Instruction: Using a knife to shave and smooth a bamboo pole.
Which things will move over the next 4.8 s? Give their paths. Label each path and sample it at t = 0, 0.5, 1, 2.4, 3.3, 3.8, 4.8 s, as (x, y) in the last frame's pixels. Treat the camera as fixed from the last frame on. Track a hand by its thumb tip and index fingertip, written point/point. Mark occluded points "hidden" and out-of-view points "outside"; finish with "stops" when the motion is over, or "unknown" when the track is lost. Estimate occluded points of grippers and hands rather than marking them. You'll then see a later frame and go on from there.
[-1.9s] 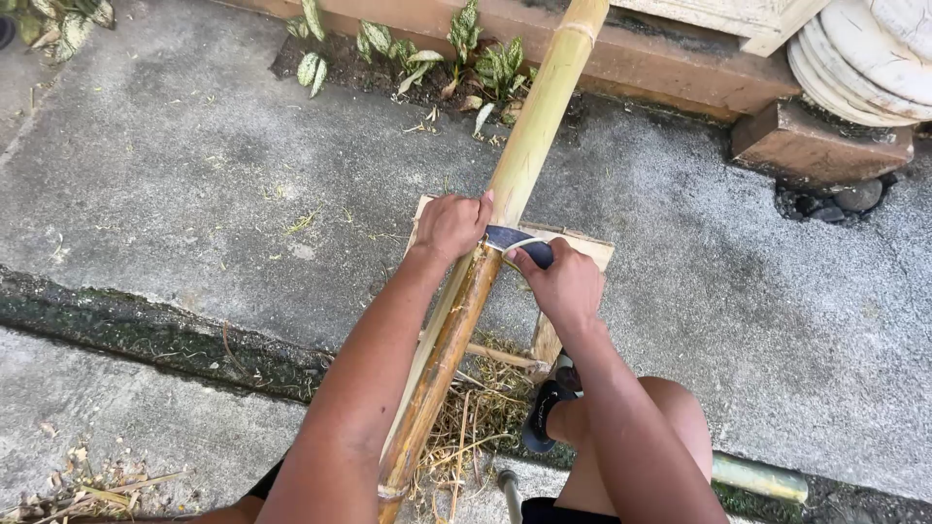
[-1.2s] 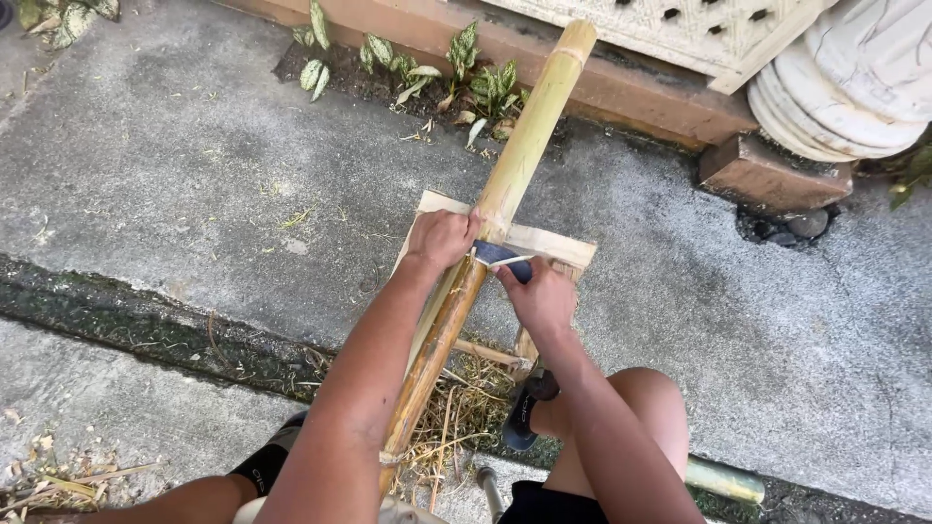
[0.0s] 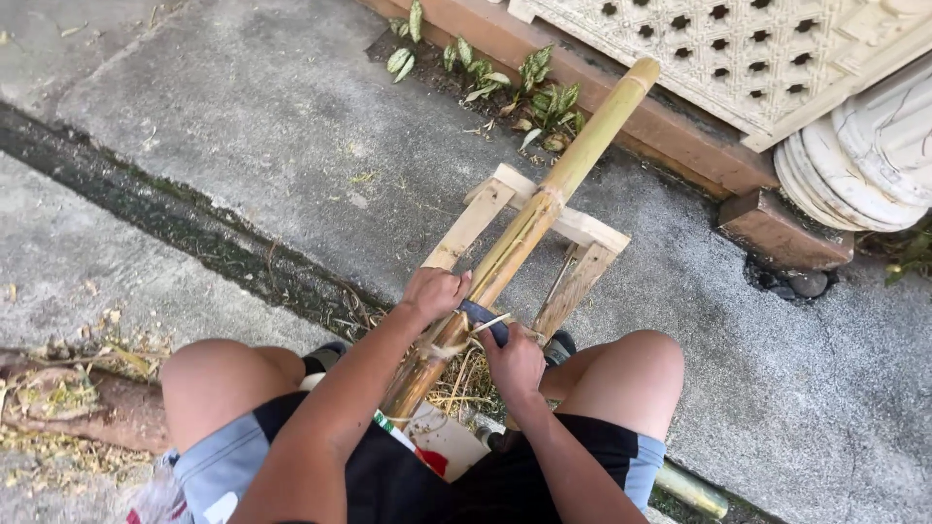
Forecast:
curved knife with wooden handle: (497, 330) (475, 359) (479, 346) (573, 194) (568, 202) (569, 208) (562, 213)
left hand: (470, 274)/(449, 299) (447, 303)/(424, 329) (453, 285)/(428, 320) (542, 139)/(524, 171) (532, 154)/(514, 183) (534, 162)/(515, 190) (529, 164)/(509, 194)
right hand: (481, 329)/(505, 340) (457, 359)/(485, 375) (464, 346)/(486, 359) (556, 186)/(572, 191) (551, 194)/(568, 199) (550, 203)/(567, 209) (547, 206)/(562, 213)

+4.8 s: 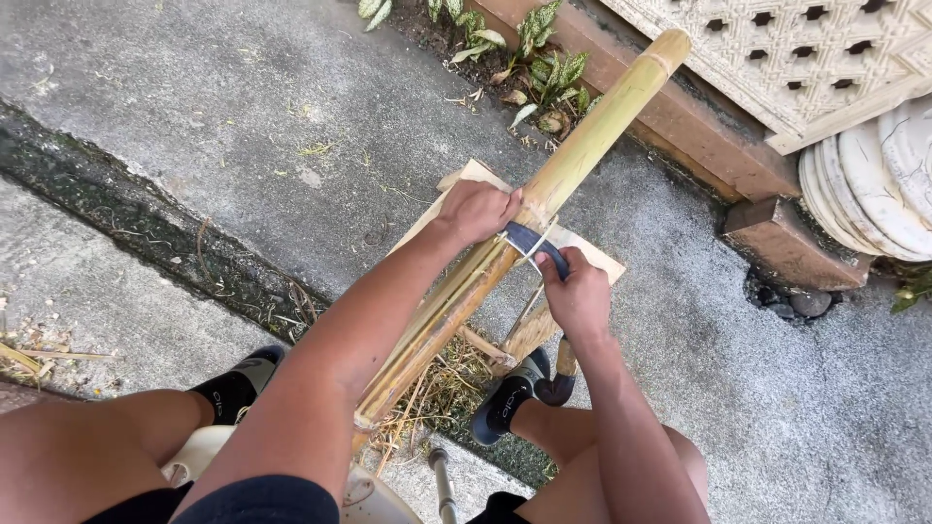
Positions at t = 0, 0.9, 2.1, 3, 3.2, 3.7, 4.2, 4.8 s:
curved knife with wooden handle: (555, 261) (541, 298) (484, 386) (430, 435) (458, 401) (533, 289) (509, 333) (520, 293)
left hand: (522, 193)/(493, 222) (502, 228)/(476, 257) (450, 317)/(427, 343) (388, 363)/(367, 387) (420, 327)/(395, 358) (499, 219)/(479, 243) (472, 261)/(450, 286) (485, 226)/(470, 245)
right hand: (538, 255)/(555, 261) (523, 293)/(540, 299) (470, 391)/(486, 392) (414, 445)/(434, 443) (442, 406)/(460, 407) (515, 285)/(532, 294) (491, 333)/(506, 336) (501, 292)/(518, 294)

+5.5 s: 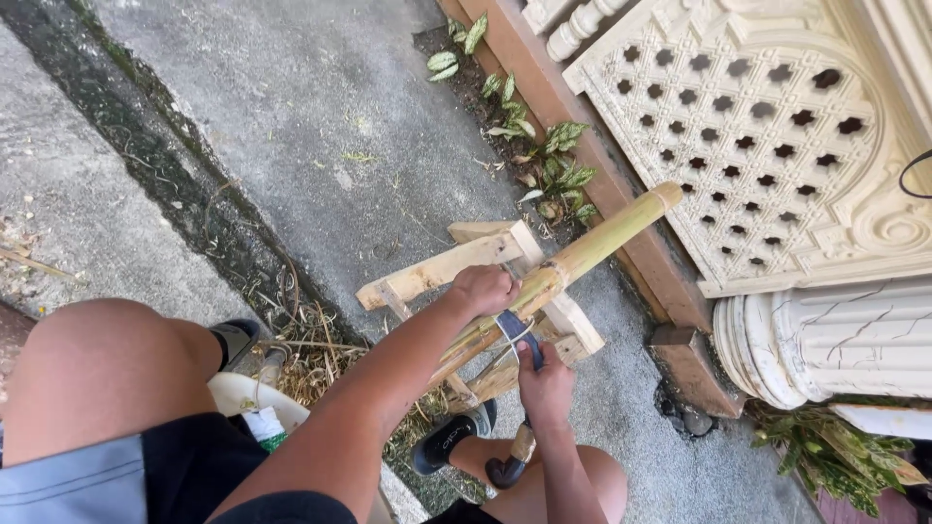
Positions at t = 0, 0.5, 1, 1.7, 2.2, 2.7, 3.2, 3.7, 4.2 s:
curved knife with wooden handle: (532, 349) (523, 352) (513, 362) (492, 372) (473, 381) (445, 393) (420, 399) (457, 374) (461, 366)
left hand: (520, 282)/(499, 298) (513, 281)/(486, 306) (503, 287)/(475, 313) (482, 293)/(455, 324) (462, 300)/(433, 335) (432, 311)/(407, 336) (407, 325)/(389, 343) (443, 296)/(419, 321) (450, 292)/(419, 321)
right hand: (523, 344)/(534, 349) (516, 346)/(523, 353) (505, 355)/(512, 364) (484, 368)/(492, 376) (465, 377)/(473, 385) (434, 390)/(445, 396) (408, 401)/(421, 408) (447, 367)/(459, 374) (451, 364)/(461, 370)

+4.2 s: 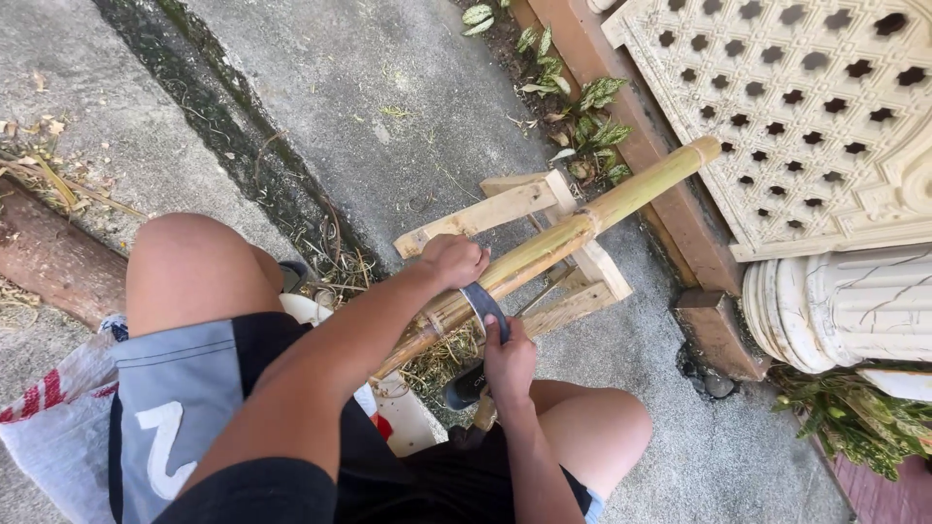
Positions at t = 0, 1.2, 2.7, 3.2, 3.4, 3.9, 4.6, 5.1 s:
curved knife with wooden handle: (498, 323) (477, 332) (483, 303) (473, 309) (458, 316) (460, 306) (448, 331) (456, 352)
left hand: (488, 254)/(457, 281) (469, 266)/(442, 285) (465, 253)/(441, 273) (453, 257)/(433, 268) (440, 267)/(426, 276) (443, 264)/(420, 280) (431, 274)/(404, 288) (450, 288)/(417, 300)
right hand: (489, 319)/(497, 327) (465, 328)/(472, 339) (475, 302)/(484, 309) (462, 303)/(472, 310) (448, 313)/(457, 319) (453, 303)/(464, 309) (439, 324)/(451, 331) (447, 344)/(455, 354)

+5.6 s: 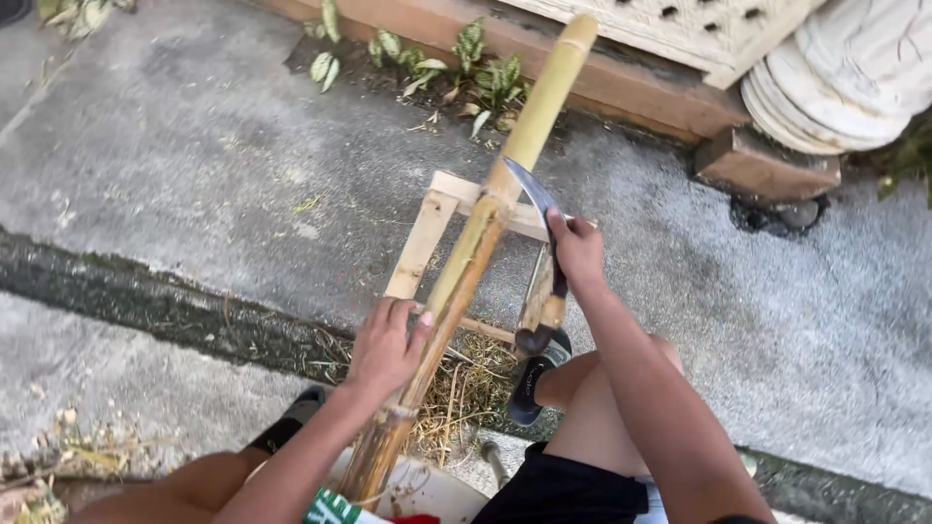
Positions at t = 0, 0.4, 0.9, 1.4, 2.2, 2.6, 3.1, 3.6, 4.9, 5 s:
curved knife with wooden handle: (550, 223) (556, 207) (553, 217) (551, 214) (555, 203) (547, 205) (569, 209) (609, 274) (543, 470) (546, 470)
long bamboo pole: (475, 250) (475, 250) (475, 250) (475, 250) (475, 250) (510, 281) (517, 297) (528, 277) (533, 269) (537, 266)
left hand: (420, 318)/(411, 306) (527, 154)/(510, 160) (539, 166)/(517, 182) (535, 168)/(516, 192) (529, 198)/(504, 176) (462, 413)/(431, 373) (470, 405)/(453, 368) (476, 403)/(466, 365) (505, 380)/(471, 338) (507, 381)/(472, 338)
right hand: (554, 211)/(552, 234) (542, 194)/(555, 226) (541, 203)/(555, 228) (534, 202)/(552, 222) (543, 197)/(561, 224) (546, 196)/(550, 228) (567, 204)/(572, 232) (614, 267)/(607, 290) (555, 459)/(540, 475) (556, 456)/(543, 473)

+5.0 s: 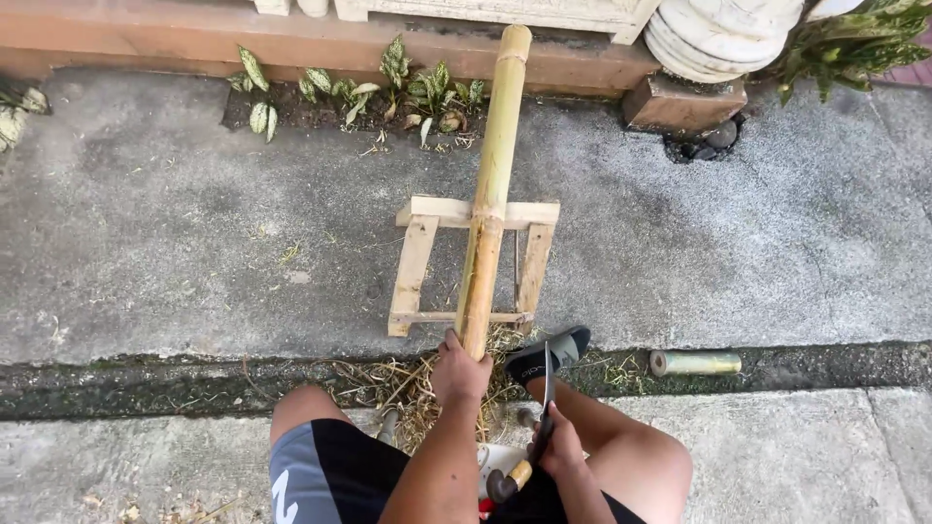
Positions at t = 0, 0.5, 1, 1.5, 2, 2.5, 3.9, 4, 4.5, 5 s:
curved knife with wooden handle: (546, 416) (543, 416) (523, 298) (502, 211) (500, 210) (493, 235) (499, 206) (503, 205) (507, 195) (502, 191)
long bamboo pole: (484, 247) (482, 247) (478, 258) (478, 258) (478, 258) (478, 258) (466, 241) (468, 237) stops
left hand: (487, 358)/(446, 333) (487, 359)/(447, 337) (441, 264)/(431, 263) (475, 185)/(465, 211) (470, 185)/(463, 212) (464, 213)/(457, 240) (475, 285)/(465, 290) (476, 285)/(465, 289) (465, 161)/(457, 174) (482, 154)/(466, 189)
right hand: (551, 401)/(544, 420) (549, 402)/(543, 419) (525, 288)/(530, 309) (480, 209)/(512, 214) (475, 207)/(512, 216) (472, 235)/(505, 242) (480, 205)/(515, 220) (482, 202)/(516, 219) (487, 198)/(521, 202) (479, 194)/(514, 197)

